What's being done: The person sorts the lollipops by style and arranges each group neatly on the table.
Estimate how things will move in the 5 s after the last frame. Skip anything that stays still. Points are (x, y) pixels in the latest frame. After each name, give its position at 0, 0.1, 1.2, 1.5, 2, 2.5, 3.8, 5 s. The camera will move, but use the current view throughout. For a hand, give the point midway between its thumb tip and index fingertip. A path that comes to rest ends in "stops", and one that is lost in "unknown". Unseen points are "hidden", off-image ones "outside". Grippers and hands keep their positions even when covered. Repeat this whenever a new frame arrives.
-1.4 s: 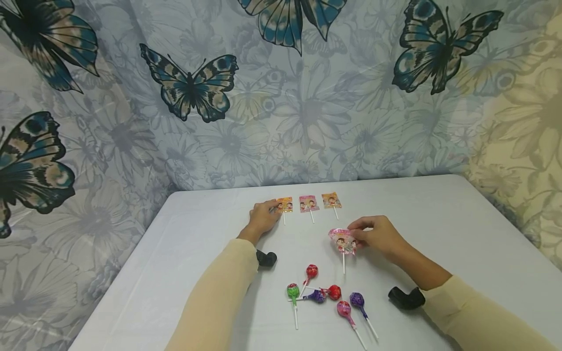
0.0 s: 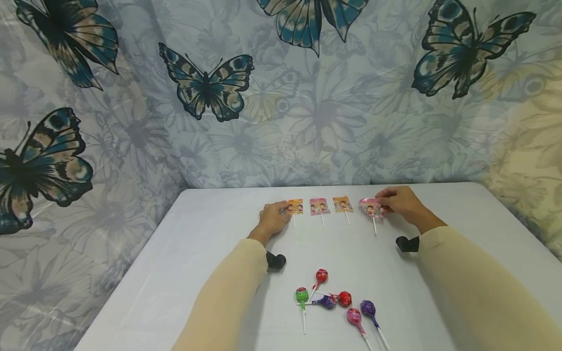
left hand: (297, 209) (297, 209) (297, 209) (297, 209) (297, 209) (296, 209) (291, 210) (293, 249)
right hand: (385, 199) (386, 199) (382, 196) (380, 195) (382, 195) (381, 196) (372, 202) (375, 248)

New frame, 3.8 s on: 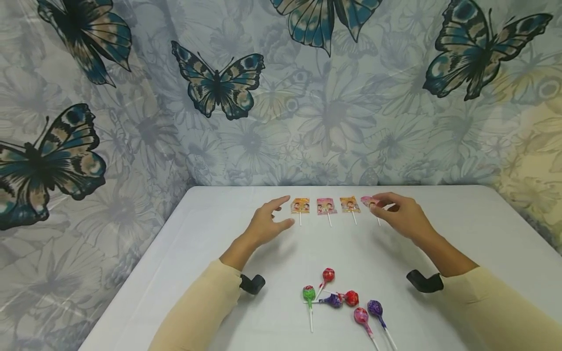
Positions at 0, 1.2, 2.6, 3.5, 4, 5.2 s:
green round lollipop: (309, 293) (309, 293) (309, 293) (309, 293) (309, 291) (291, 247)
left hand: (299, 209) (302, 248) (312, 277) (317, 290) (320, 292) (300, 245)
right hand: (381, 203) (384, 248) (375, 297) (377, 310) stops

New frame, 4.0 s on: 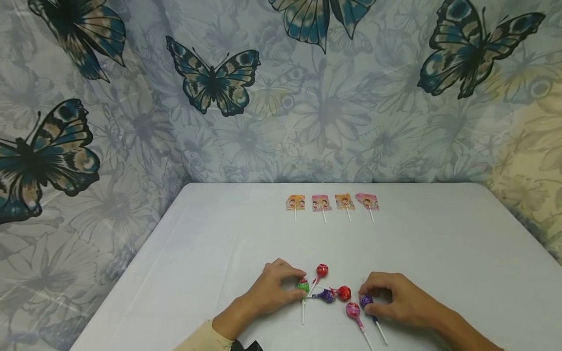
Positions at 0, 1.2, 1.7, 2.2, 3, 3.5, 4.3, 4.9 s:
green round lollipop: (304, 287) (286, 244) (288, 227) stops
purple round lollipop: (366, 302) (366, 302) (365, 302) (365, 300) (366, 301) (366, 299) (369, 283) (354, 254)
left hand: (314, 288) (295, 242) (296, 225) stops
right hand: (370, 304) (369, 304) (369, 304) (368, 304) (368, 303) (369, 302) (373, 285) (358, 256)

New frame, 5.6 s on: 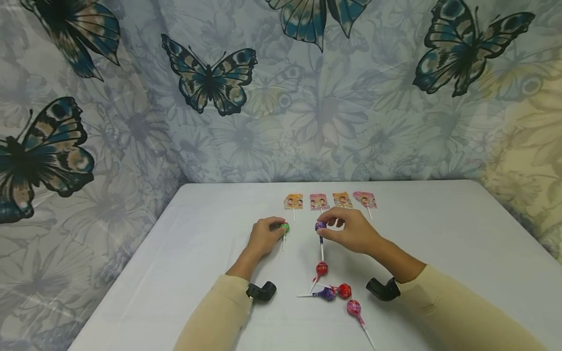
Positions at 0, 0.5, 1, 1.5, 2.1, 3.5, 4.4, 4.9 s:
purple round lollipop: (321, 228) (308, 223) (301, 223) (301, 227) stops
right hand: (326, 229) (313, 223) (307, 224) (305, 227) (306, 227) (305, 226) (312, 225) (325, 238)

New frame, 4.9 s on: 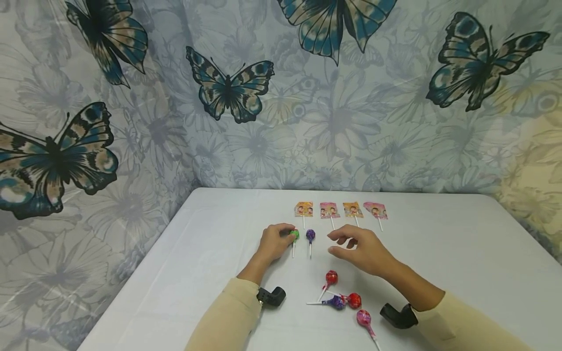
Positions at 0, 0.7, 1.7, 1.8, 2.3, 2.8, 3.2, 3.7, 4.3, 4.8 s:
pink round lollipop: (364, 319) (364, 319) (364, 319) (364, 319) (364, 319) (364, 319) (364, 319) (365, 317) (368, 292) (363, 260)
right hand: (336, 246) (362, 271) (374, 312) (374, 313) (371, 322) (370, 322) (370, 324) (371, 320) (375, 295) (368, 262)

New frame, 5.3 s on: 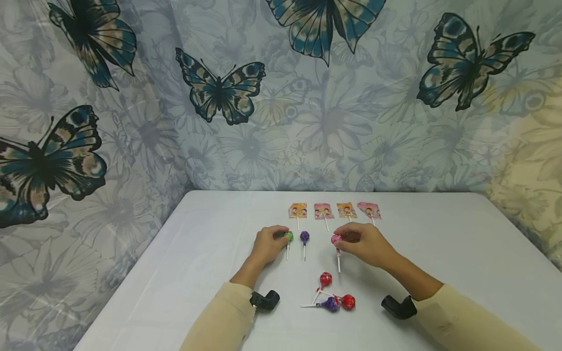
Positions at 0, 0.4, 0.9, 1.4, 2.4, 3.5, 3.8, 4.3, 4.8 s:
pink round lollipop: (337, 240) (327, 234) (321, 235) stops
right hand: (342, 242) (333, 234) (328, 235) (326, 237) (326, 236) (336, 231) (336, 233) (339, 236) (344, 242)

